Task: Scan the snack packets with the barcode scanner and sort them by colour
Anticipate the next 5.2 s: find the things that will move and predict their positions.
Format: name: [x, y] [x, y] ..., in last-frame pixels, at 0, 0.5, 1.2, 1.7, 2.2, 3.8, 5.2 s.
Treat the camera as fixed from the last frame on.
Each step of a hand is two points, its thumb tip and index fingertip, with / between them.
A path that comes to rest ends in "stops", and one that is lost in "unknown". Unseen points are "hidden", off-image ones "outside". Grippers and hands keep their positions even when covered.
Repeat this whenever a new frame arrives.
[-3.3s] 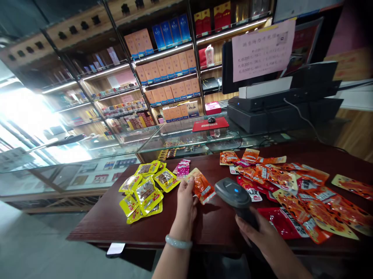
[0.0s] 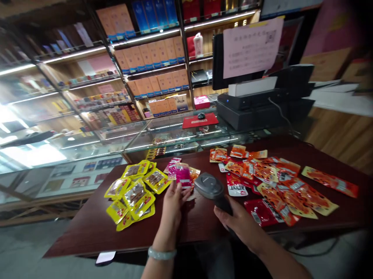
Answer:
handheld barcode scanner: [212, 191] [253, 188] [248, 189] [220, 195] [222, 198] hidden [235, 192]
small orange snack packet: [239, 169] [229, 171] [213, 175] [191, 176] [177, 178] stops
small orange snack packet: [220, 155] [220, 155] [220, 155] [220, 155] [220, 155] [214, 179] [168, 163]
left hand: [184, 183]/[182, 182] [236, 177]/[236, 163] [214, 182]/[213, 179] [193, 184]/[192, 181] [178, 177]/[171, 169] [215, 175]/[216, 177] [211, 176]/[206, 161]
right hand: [214, 207]/[211, 203] [255, 205]/[249, 202] [250, 206]/[245, 203] [222, 212]/[218, 206] [227, 216]/[220, 204] unknown

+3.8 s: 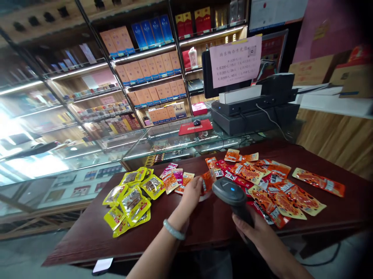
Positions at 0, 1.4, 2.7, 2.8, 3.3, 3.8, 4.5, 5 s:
handheld barcode scanner: hidden [222, 194] [227, 193] [226, 193] [205, 204] [219, 200] [263, 192] [245, 192]
small orange snack packet: [206, 183] [163, 169] stops
small orange snack packet: [213, 165] [213, 165] [203, 166] [202, 170] [191, 181] [175, 171] stops
left hand: [205, 179]/[207, 181] [203, 180]/[199, 166] [202, 169]/[204, 169] [199, 173]/[200, 173] [185, 189]/[187, 185] [180, 181]/[170, 173] [245, 175]/[247, 166] [215, 173]/[215, 176]

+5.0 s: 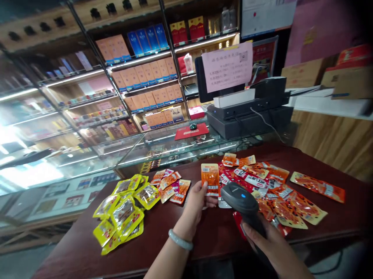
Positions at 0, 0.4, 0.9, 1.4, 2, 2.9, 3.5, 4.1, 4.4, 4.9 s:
handheld barcode scanner: [241, 201] [203, 205] [209, 205] [241, 199] [259, 197] [223, 198] [200, 205] [245, 200] [264, 195] [272, 190]
small orange snack packet: [210, 178] [192, 193] [179, 197] [166, 201] stops
small orange snack packet: [229, 160] [229, 160] [229, 160] [229, 160] [229, 156] [197, 185] [163, 194] [161, 191] stops
left hand: [209, 181]/[211, 184] [190, 201]/[191, 204] unknown
right hand: [242, 222]/[239, 213] [203, 225]/[203, 222] [211, 225]/[210, 216] [241, 218]/[237, 208] [263, 214]/[254, 205] [222, 217]/[221, 212] [199, 225]/[201, 223] [245, 217]/[241, 208] [265, 211]/[258, 203] [274, 205]/[267, 199]

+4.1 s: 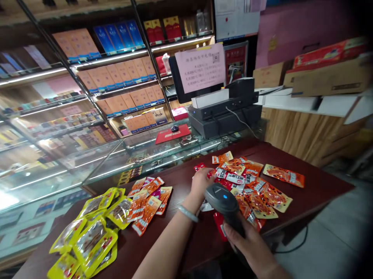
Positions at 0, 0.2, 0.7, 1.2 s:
handheld barcode scanner: [223, 202] [240, 194] [248, 188] [229, 195]
slim orange snack packet: [222, 158] [225, 157] [220, 158] [209, 170]
left hand: [214, 176]/[214, 171] [223, 161]/[222, 157] [220, 162]/[211, 155] [207, 179]/[201, 174]
right hand: [223, 222]/[221, 211] [242, 211]/[237, 203] [249, 203]/[244, 196] [230, 215]/[227, 207]

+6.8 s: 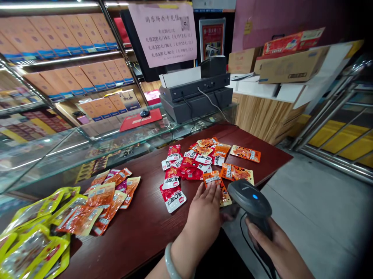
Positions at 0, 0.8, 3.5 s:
large orange snack packet: [217, 188] [149, 203] [50, 241]
large orange snack packet: [237, 174] [237, 174] [155, 197]
left hand: [226, 210]/[223, 187] [141, 207]/[148, 198] [141, 213]/[155, 209]

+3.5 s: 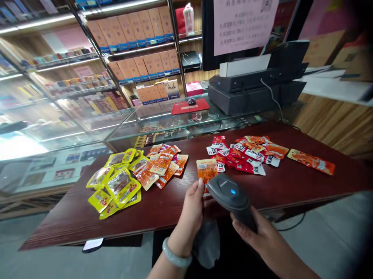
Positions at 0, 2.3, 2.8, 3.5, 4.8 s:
handheld barcode scanner: [231, 195] [337, 210] [239, 191] [253, 190] [323, 194]
large orange snack packet: [207, 172] [165, 184] [165, 184] hidden hidden
long orange snack packet: [311, 161] [278, 164] [206, 165] hidden hidden
small orange snack packet: [276, 151] [276, 151] [276, 151] [276, 151] [290, 141]
left hand: [206, 178]/[211, 180] [276, 150]/[274, 154] [201, 161]/[204, 160] [194, 155]/[184, 143] [294, 150]/[290, 138]
right hand: [233, 218]/[229, 205] [335, 228]/[317, 219] [243, 215]/[240, 207] [259, 210]/[253, 198] [324, 211]/[308, 204]

